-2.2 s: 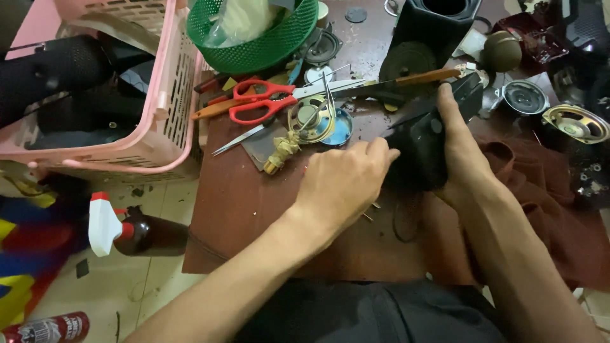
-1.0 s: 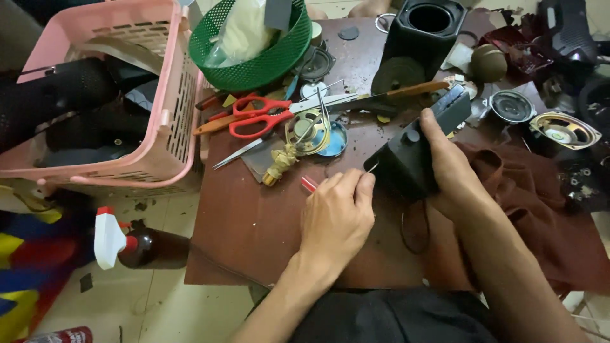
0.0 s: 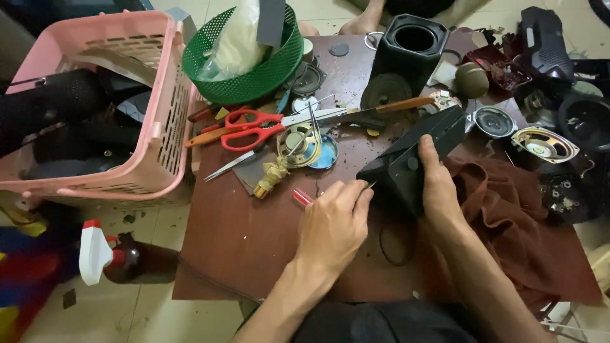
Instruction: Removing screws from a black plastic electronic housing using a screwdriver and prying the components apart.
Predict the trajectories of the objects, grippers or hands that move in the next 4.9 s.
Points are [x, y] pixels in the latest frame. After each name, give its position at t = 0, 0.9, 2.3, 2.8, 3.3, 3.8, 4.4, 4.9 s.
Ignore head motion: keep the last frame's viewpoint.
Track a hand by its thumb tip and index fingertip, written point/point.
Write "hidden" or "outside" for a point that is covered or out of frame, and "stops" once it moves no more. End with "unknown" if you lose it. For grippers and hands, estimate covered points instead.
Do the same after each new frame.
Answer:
black plastic speaker housing: [412, 160] [407, 165] [405, 178] [416, 165] [410, 163] [434, 148] [422, 154] [409, 159]
flat metal pry tool: [369, 187] [367, 168] [364, 184] [381, 151] [378, 160] [369, 163] [341, 180] [337, 192]
left hand: [369, 193]/[367, 188] [368, 179]/[361, 176] [350, 137]/[341, 162] [376, 131]/[356, 150] [364, 173]/[361, 163] [356, 177]/[353, 170] [341, 188]/[335, 178] [339, 205]/[332, 190]
right hand: [421, 132]/[412, 146] [432, 112]/[406, 131] [415, 142]/[394, 164] [445, 113]/[411, 133] [443, 112]/[398, 121] [474, 99]/[435, 112] [467, 116]/[421, 124] [440, 117]/[411, 138]

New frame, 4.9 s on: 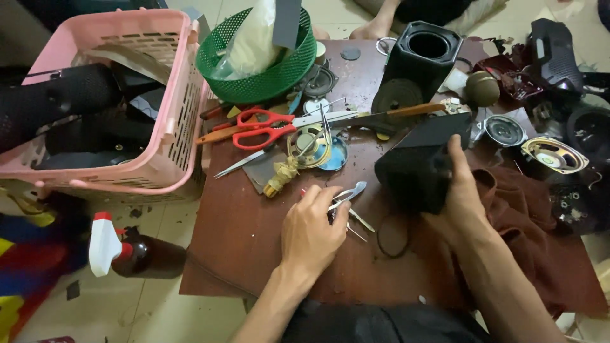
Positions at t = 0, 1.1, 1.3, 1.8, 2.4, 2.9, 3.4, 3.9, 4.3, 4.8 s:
black plastic speaker housing: [421, 164] [415, 151] [411, 151] [391, 147] [406, 139] [412, 150] [414, 153] [420, 153] [433, 154] [433, 152]
flat metal pry tool: [347, 194] [386, 168] [379, 160] [373, 164] [368, 167] [368, 177] [367, 186] [373, 181] [379, 176] [383, 174]
left hand: [349, 207]/[342, 192] [371, 184]/[379, 165] [362, 184]/[372, 159] [349, 182]/[357, 166] [364, 177]/[361, 174] [375, 180]/[360, 198] [367, 194]/[354, 203] [370, 185]/[363, 205] [369, 190]/[364, 192] [373, 187]/[370, 190]
right hand: [455, 123]/[423, 144] [413, 137]/[437, 116] [404, 139]/[438, 121] [373, 160]/[427, 119] [373, 170]/[440, 130] [381, 181]/[447, 151] [385, 184]/[447, 153] [398, 177]/[456, 150] [426, 169]/[468, 144] [424, 165]/[468, 143]

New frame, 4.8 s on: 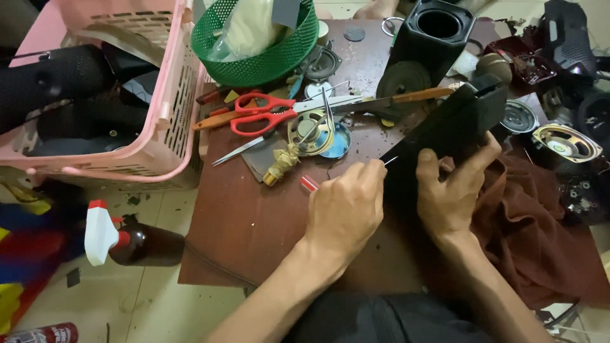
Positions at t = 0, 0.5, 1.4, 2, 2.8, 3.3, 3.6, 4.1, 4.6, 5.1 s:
black plastic speaker housing: [441, 138] [437, 135] [420, 134] [420, 133] [441, 127] [445, 124] [447, 124] [441, 122] [439, 118] [439, 124]
flat metal pry tool: [388, 162] [384, 164] [368, 160] [368, 166] [374, 159] [392, 149] [395, 147] [388, 149] hidden hidden
left hand: [377, 176]/[375, 178] [364, 176]/[367, 171] [364, 168]/[358, 183] [361, 166]/[349, 173] [368, 166]/[356, 176] [386, 157]/[374, 164] [382, 158]/[375, 163] [381, 157]/[372, 164] [383, 158]/[376, 158] [385, 158]/[372, 165]
right hand: [431, 152]/[478, 129] [417, 156]/[477, 130] [395, 165]/[461, 137] [401, 164]/[464, 132] [452, 134]/[488, 115] [440, 136]/[484, 113] [433, 137]/[483, 114] [430, 134]/[481, 108] [411, 139]/[474, 109] [420, 142]/[477, 115]

